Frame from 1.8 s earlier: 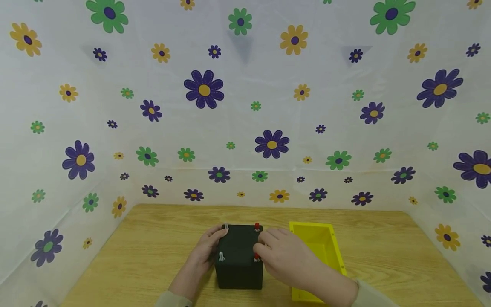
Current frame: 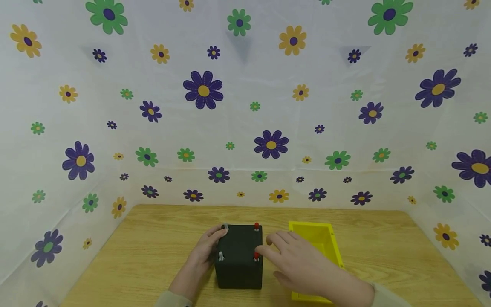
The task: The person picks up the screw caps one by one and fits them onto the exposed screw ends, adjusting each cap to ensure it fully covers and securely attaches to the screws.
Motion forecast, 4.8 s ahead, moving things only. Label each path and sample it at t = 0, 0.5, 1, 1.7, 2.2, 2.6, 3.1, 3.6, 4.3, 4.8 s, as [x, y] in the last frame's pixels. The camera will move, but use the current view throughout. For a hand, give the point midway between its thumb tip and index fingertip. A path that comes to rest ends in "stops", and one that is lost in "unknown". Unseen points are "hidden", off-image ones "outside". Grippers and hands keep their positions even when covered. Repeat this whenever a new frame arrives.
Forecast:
right hand: [255, 255] [260, 256] [265, 255] [273, 255] [279, 254] [282, 254] [286, 254] [289, 254] [294, 253] [298, 252]

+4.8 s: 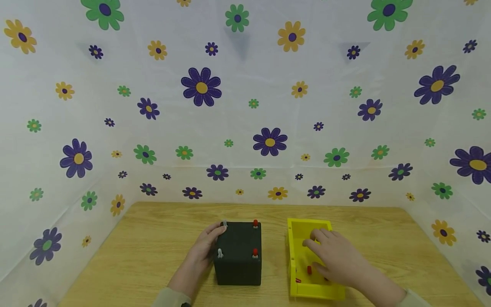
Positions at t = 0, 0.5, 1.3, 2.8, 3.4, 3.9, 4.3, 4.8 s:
right hand: [297, 249] [298, 251] [296, 255] [293, 257] [293, 260] stops

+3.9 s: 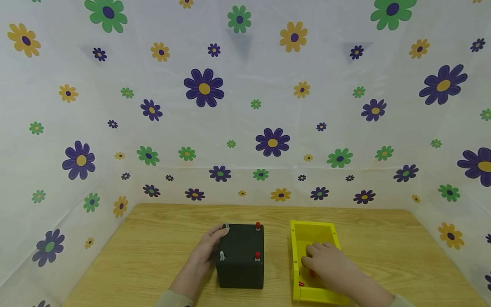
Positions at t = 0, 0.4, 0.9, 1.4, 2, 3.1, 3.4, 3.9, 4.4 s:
red screw cap: [312, 274] [313, 275] [313, 273] [311, 272] [310, 270] [309, 263] [309, 262] [308, 259] [307, 256]
right hand: [297, 265] [297, 266] [296, 265] [295, 263] [294, 262] [294, 255] [294, 254] [293, 251] [294, 249]

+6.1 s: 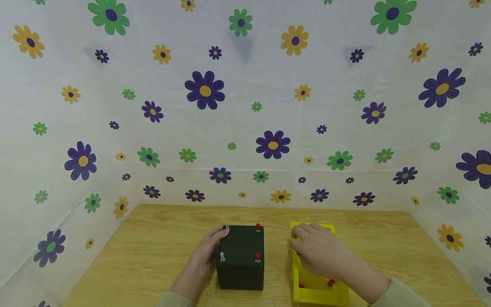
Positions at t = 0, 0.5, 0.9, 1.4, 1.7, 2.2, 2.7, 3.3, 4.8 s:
red screw cap: [299, 254] [295, 254] [291, 254] [287, 256] [285, 255] [279, 256] [271, 254] [260, 254] [245, 252]
right hand: [286, 245] [281, 245] [279, 245] [274, 246] [272, 246] [267, 246] [260, 246] [249, 247] [236, 244]

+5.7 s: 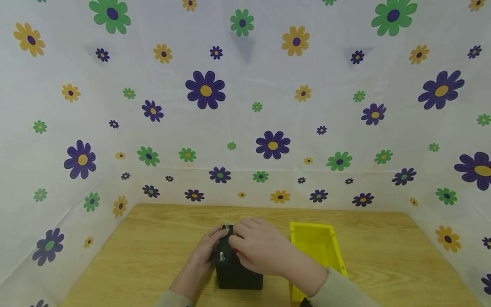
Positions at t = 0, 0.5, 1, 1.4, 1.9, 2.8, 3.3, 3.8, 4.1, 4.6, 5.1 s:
red screw cap: [235, 251] [230, 252] [225, 254] [222, 256] stops
right hand: [228, 242] [223, 244] [218, 246] [216, 248] [214, 247] [216, 245] [216, 245] [218, 246] [218, 247] [219, 250] [221, 252]

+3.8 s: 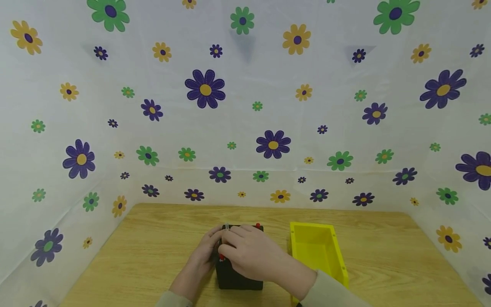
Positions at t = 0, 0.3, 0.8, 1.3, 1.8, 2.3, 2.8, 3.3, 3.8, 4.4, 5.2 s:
right hand: [218, 246] [218, 247] [219, 250] [221, 252] [226, 255] [235, 252] [247, 250] [258, 247] [267, 243] [279, 245] [288, 248]

